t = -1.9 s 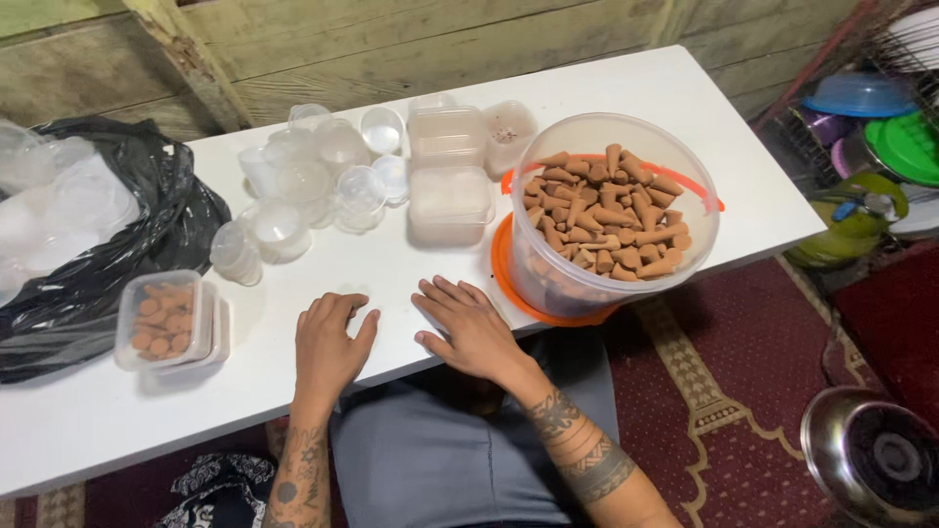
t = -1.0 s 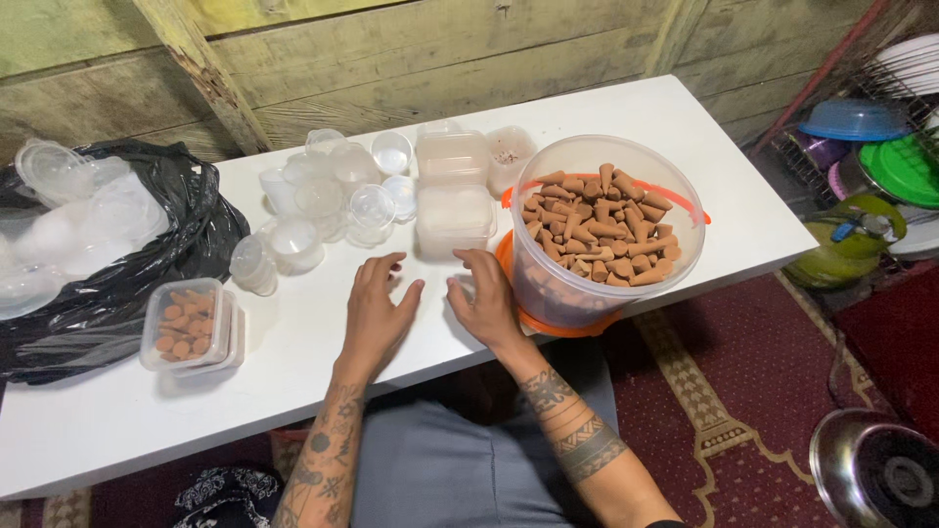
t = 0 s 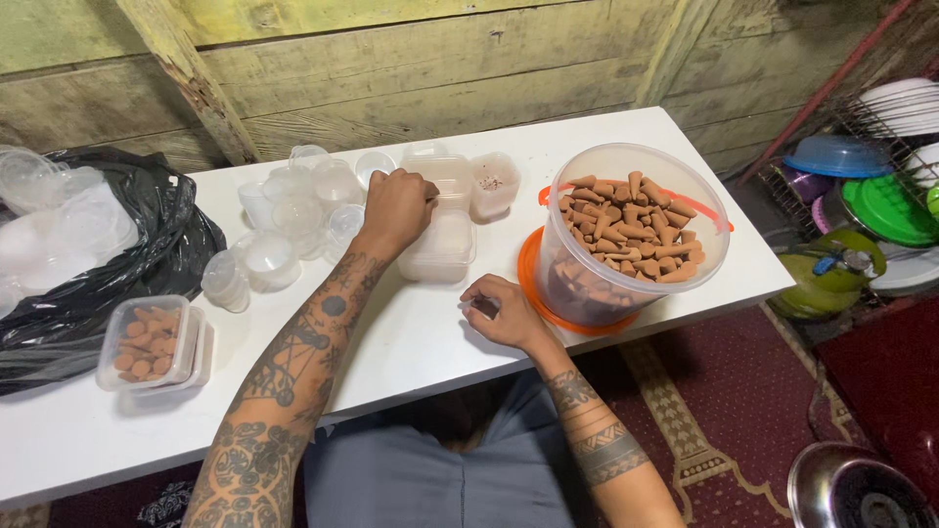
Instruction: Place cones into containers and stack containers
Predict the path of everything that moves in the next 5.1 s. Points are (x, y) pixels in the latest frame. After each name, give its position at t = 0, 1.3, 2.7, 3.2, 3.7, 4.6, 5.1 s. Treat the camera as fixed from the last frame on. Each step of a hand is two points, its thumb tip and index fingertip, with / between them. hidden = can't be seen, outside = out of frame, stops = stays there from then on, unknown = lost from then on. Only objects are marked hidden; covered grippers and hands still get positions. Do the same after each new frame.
clear rectangular plastic container: (439, 235) (412, 318) (382, 316) (380, 327) (388, 327) (403, 336) (403, 336)
left hand: (429, 200)/(435, 198) (389, 342)/(412, 331) (381, 358)/(367, 333) (391, 376)/(369, 342) (392, 372)/(372, 343) (393, 369)/(371, 339) (390, 375)/(358, 316)
right hand: (466, 314)/(464, 302) (462, 311)/(464, 303) (429, 331)/(428, 326) (439, 336)/(437, 337) (438, 332)/(433, 328) (442, 332)/(433, 329) (468, 348)/(452, 338)

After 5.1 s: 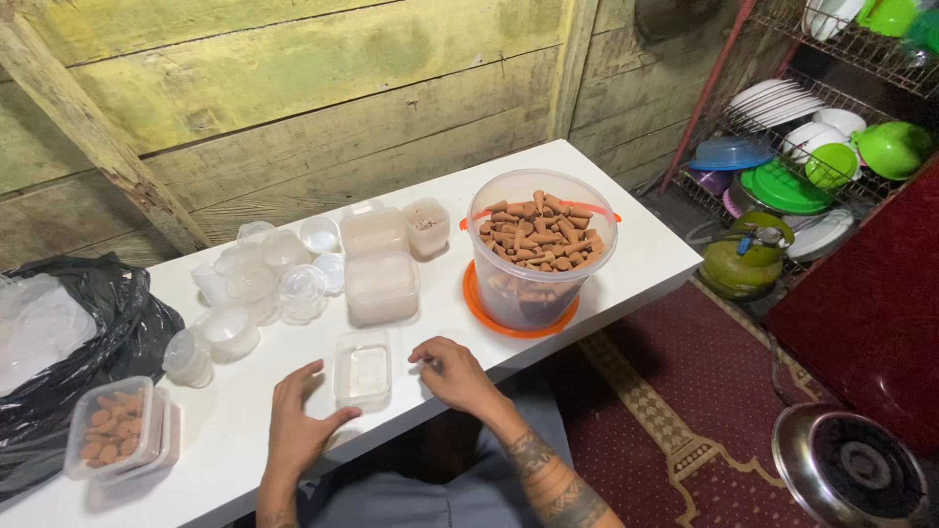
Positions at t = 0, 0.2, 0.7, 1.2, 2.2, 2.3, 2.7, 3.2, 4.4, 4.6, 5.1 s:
brown incense cone: hidden hidden hidden hidden hidden (524, 209) (463, 212) (362, 362) (355, 356) (356, 362) (349, 349)
left hand: (359, 411)/(321, 363) (328, 356)/(318, 335) (526, 281)/(520, 264) (512, 288)/(509, 275) (522, 216)/(512, 217) (520, 213)/(511, 211) (455, 224)/(452, 216) (362, 374)/(357, 361) (365, 382)/(335, 343) stops
right hand: (427, 369)/(411, 364) (466, 355)/(457, 352) (561, 247)/(555, 247) (543, 207)/(542, 196) (545, 200)/(544, 184) (547, 197)/(545, 181) (551, 187)/(549, 175) (438, 327)/(435, 319) (375, 351)/(378, 345) (369, 354)/(373, 351) (363, 344)/(362, 341)

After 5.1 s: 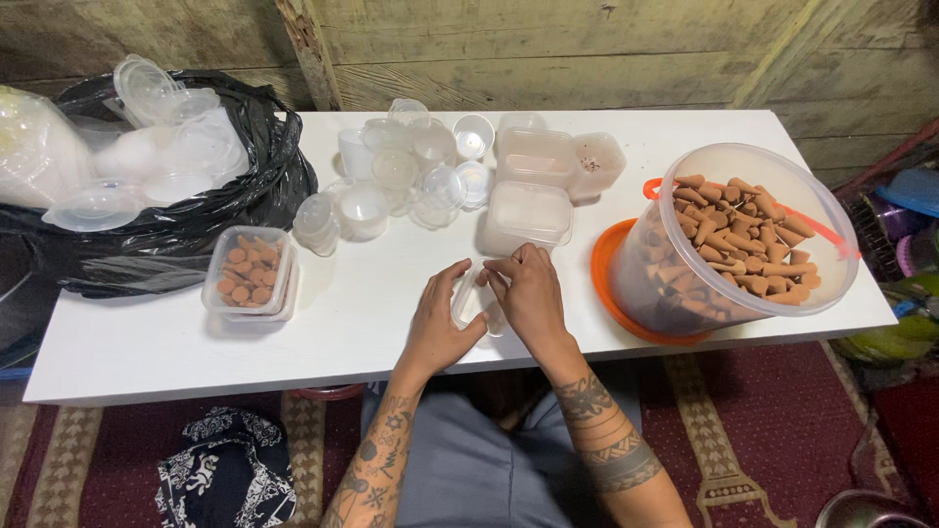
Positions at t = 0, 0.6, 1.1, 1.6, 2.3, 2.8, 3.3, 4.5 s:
clear rectangular plastic container: (475, 299) (485, 306) (486, 305) (485, 300) (495, 302) (496, 287) stops
brown incense cone: (483, 277) (478, 277) (478, 277) (466, 277) (470, 287) hidden hidden (470, 305)
left hand: (484, 320)/(468, 262) (476, 305)/(468, 261) (466, 298)/(471, 266) (468, 297)/(464, 265) (457, 310)/(470, 280) (480, 307)/(472, 290) (483, 313)/(469, 303) (490, 315)/(473, 295)
right hand: (490, 274)/(489, 270) (514, 285)/(527, 262) (522, 285)/(526, 266) (504, 298)/(513, 274) (525, 283)/(530, 270) (533, 279)/(534, 269) (527, 283)/(537, 259) (522, 285)/(529, 264)

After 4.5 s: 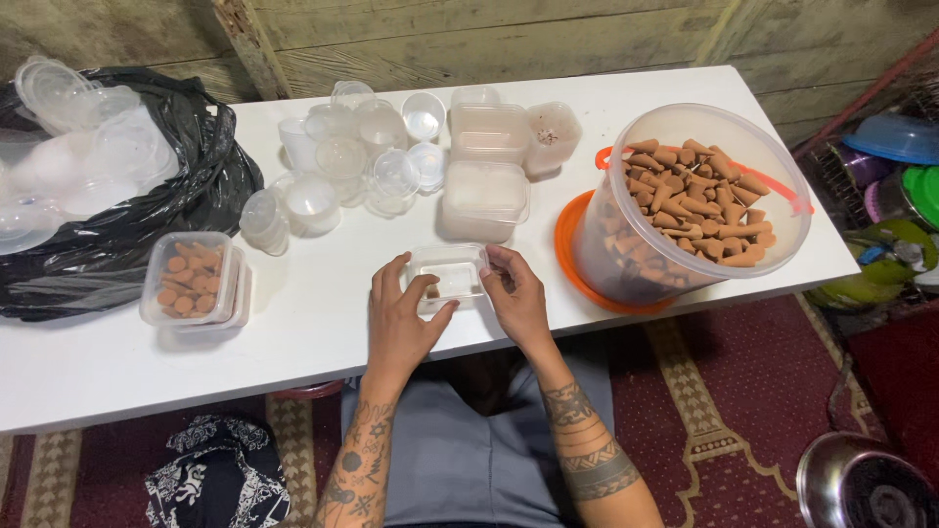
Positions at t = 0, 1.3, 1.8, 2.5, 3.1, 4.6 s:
left hand: (453, 304)/(434, 284) (455, 307)/(422, 257) (453, 305)/(413, 256) (434, 293)/(390, 254) (716, 200)/(725, 180) (661, 185)/(693, 152)
right hand: (484, 270)/(490, 247) (481, 270)/(487, 247) (481, 271)/(485, 248) (507, 292)/(509, 273) (749, 178)/(765, 156) (730, 212)/(719, 186)

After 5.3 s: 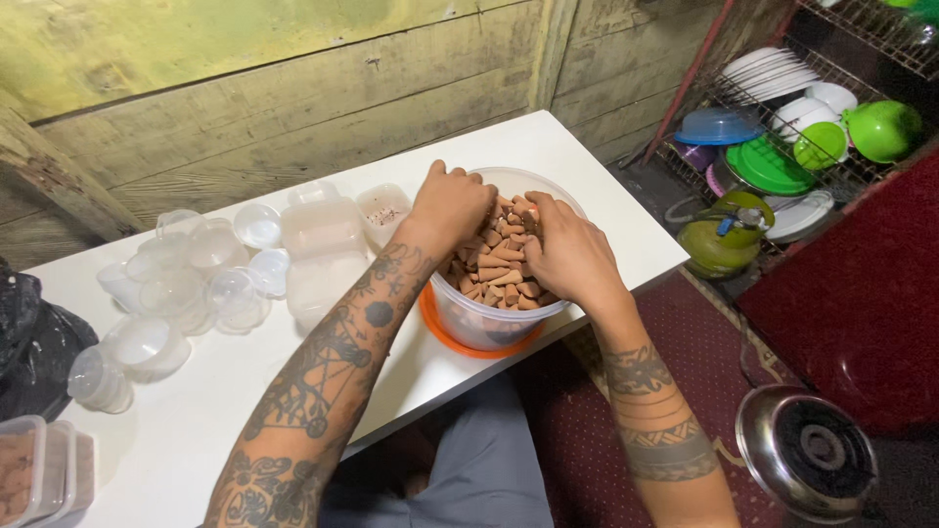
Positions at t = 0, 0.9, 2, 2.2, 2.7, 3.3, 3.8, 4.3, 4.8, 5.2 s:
brown incense cone: hidden (430, 242) (304, 396) (311, 393) stops
left hand: (480, 205)/(486, 200) (417, 250)/(415, 236) (301, 403)/(302, 395) (306, 398)/(310, 390) (281, 388)/(296, 378) (332, 418)/(300, 395) (325, 410)/(304, 399) stops
right hand: (533, 243)/(530, 199) (527, 245)/(524, 217) (375, 339)/(374, 324) (374, 343)/(375, 327) (368, 348)/(368, 332) (352, 352)/(350, 343) (347, 355)/(348, 343) stops

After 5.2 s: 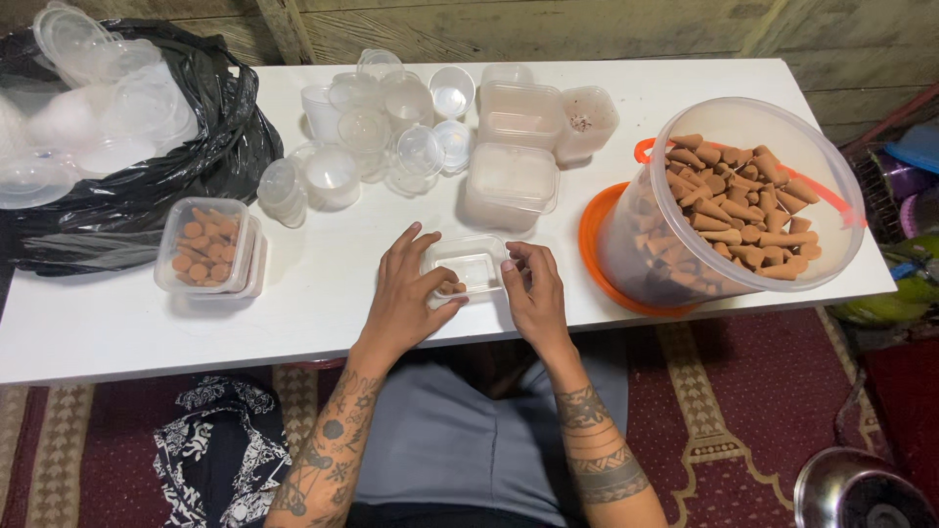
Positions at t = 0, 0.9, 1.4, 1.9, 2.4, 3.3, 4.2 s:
left hand: (468, 302)/(453, 287) (467, 302)/(452, 284) (468, 302)/(448, 280) (469, 300)/(452, 287) (470, 300)/(454, 283) (473, 305)/(458, 265) (427, 264)/(406, 220)

